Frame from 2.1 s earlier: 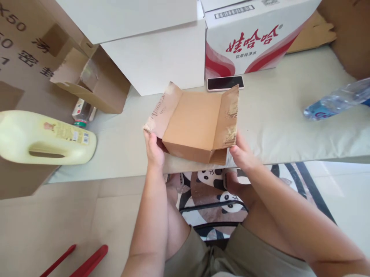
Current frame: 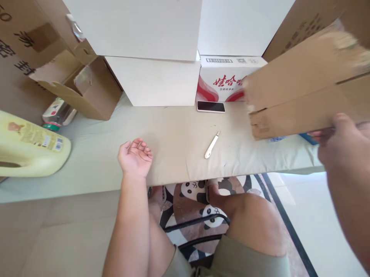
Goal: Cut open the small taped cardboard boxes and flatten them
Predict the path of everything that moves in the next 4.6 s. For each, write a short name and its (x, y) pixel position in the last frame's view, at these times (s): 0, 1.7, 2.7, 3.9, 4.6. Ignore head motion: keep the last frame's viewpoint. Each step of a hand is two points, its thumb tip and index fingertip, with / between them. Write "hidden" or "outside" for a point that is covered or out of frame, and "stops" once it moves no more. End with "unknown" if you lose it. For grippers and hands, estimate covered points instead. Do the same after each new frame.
small brown cardboard box: (312, 85) hidden hidden (257, 92) (257, 92)
small brown cardboard box: (81, 86) hidden hidden (180, 161) (169, 138)
left hand: (130, 140)/(138, 141) (87, 159)/(89, 159) (78, 161)/(83, 162) (115, 155)/(147, 146) (129, 143)/(131, 142)

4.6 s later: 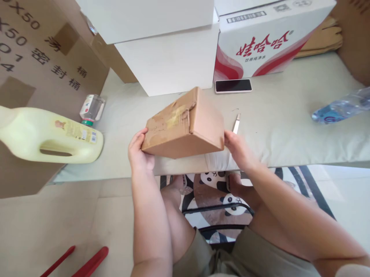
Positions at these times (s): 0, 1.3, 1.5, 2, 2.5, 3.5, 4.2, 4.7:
small brown cardboard box: (184, 125) (189, 139) (190, 139) (190, 138) (190, 139) (191, 138) (193, 140) (193, 141)
white utility knife: (236, 124) (236, 124) (234, 133) (236, 123) (219, 163) (217, 162) (221, 170) (215, 173)
left hand: (145, 132)/(147, 131) (173, 137)/(166, 123) (171, 136)/(164, 125) (172, 135)/(164, 125) (172, 135)/(166, 124) (175, 133)/(169, 124) (176, 134)/(173, 126) (176, 135)/(173, 126)
right hand: (229, 133)/(214, 128) (217, 145)/(210, 144) (228, 133)/(224, 127) (238, 127)/(229, 122) (213, 160)/(205, 157) (211, 157)/(203, 155) (219, 164)/(211, 165) (213, 164)/(206, 165)

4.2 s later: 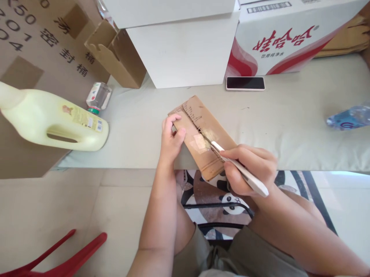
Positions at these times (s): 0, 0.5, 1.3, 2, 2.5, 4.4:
small brown cardboard box: (201, 136) (200, 137) (202, 137) (202, 138) (203, 138) (204, 94)
white utility knife: (238, 167) (232, 169) (253, 170) (259, 164) (300, 154) hidden
left hand: (184, 128)/(181, 120) (184, 129)/(182, 120) (183, 126)/(180, 122) (183, 127)/(178, 119) (180, 125)/(174, 119) (160, 119)/(157, 123)
right hand: (230, 161)/(222, 162) (224, 161)/(216, 162) (241, 162)/(233, 167) (246, 158)/(235, 160) (277, 144)/(266, 148) (228, 133)/(221, 131)

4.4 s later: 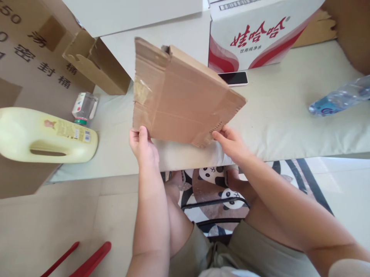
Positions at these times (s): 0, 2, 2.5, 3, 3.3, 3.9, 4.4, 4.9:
small brown cardboard box: (182, 96) (168, 116) (268, 65) outside (313, 36) stops
small brown cardboard box: (99, 65) (99, 65) (99, 65) (99, 65) (99, 65) (101, 67) (121, 92) (193, 130)
left hand: (142, 125)/(142, 129) (132, 125)/(143, 123) (143, 129)/(149, 125) (142, 129)/(146, 127) (135, 129)/(140, 129) (106, 146)/(107, 144) (93, 155)/(96, 156) (127, 139)/(144, 129)
right hand: (212, 131)/(206, 130) (232, 119)/(235, 112) (321, 79)/(300, 92) outside (259, 69)/(262, 71) (100, 91)/(93, 85) (106, 102)/(107, 99) (208, 138)/(225, 110)

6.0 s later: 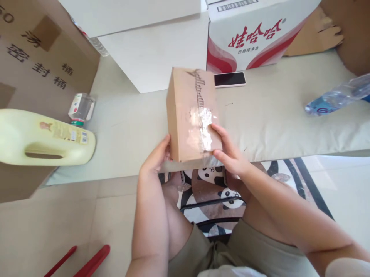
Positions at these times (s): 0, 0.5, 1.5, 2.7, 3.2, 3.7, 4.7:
small brown cardboard box: (192, 115) (182, 136) (180, 139) (185, 139) (181, 138) (177, 128) (192, 121)
white utility knife: (214, 129) (214, 129) (225, 121) (235, 173) (262, 146) hidden hidden
right hand: (213, 153)/(208, 126) (207, 158)/(201, 140) (222, 135)/(220, 125) (229, 167)/(218, 170) (272, 144)/(250, 139) (213, 145)/(209, 136) (207, 143)/(218, 121)

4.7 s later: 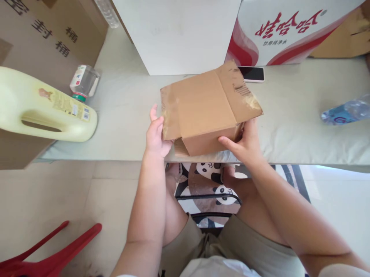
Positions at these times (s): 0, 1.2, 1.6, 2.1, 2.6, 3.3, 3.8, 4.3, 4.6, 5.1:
small brown cardboard box: (207, 110) (191, 121) (192, 111) outside (352, 30) stops
small brown cardboard box: hidden hidden hidden hidden hidden (113, 37) (113, 37) (114, 45) (139, 85) (193, 132)
right hand: (218, 136)/(233, 114) (253, 122)/(248, 124) (248, 123)/(245, 132) outside outside (128, 154)/(118, 135) (129, 101)/(125, 92) (98, 55)/(95, 48) (142, 101)/(143, 99) (215, 152)/(211, 161)

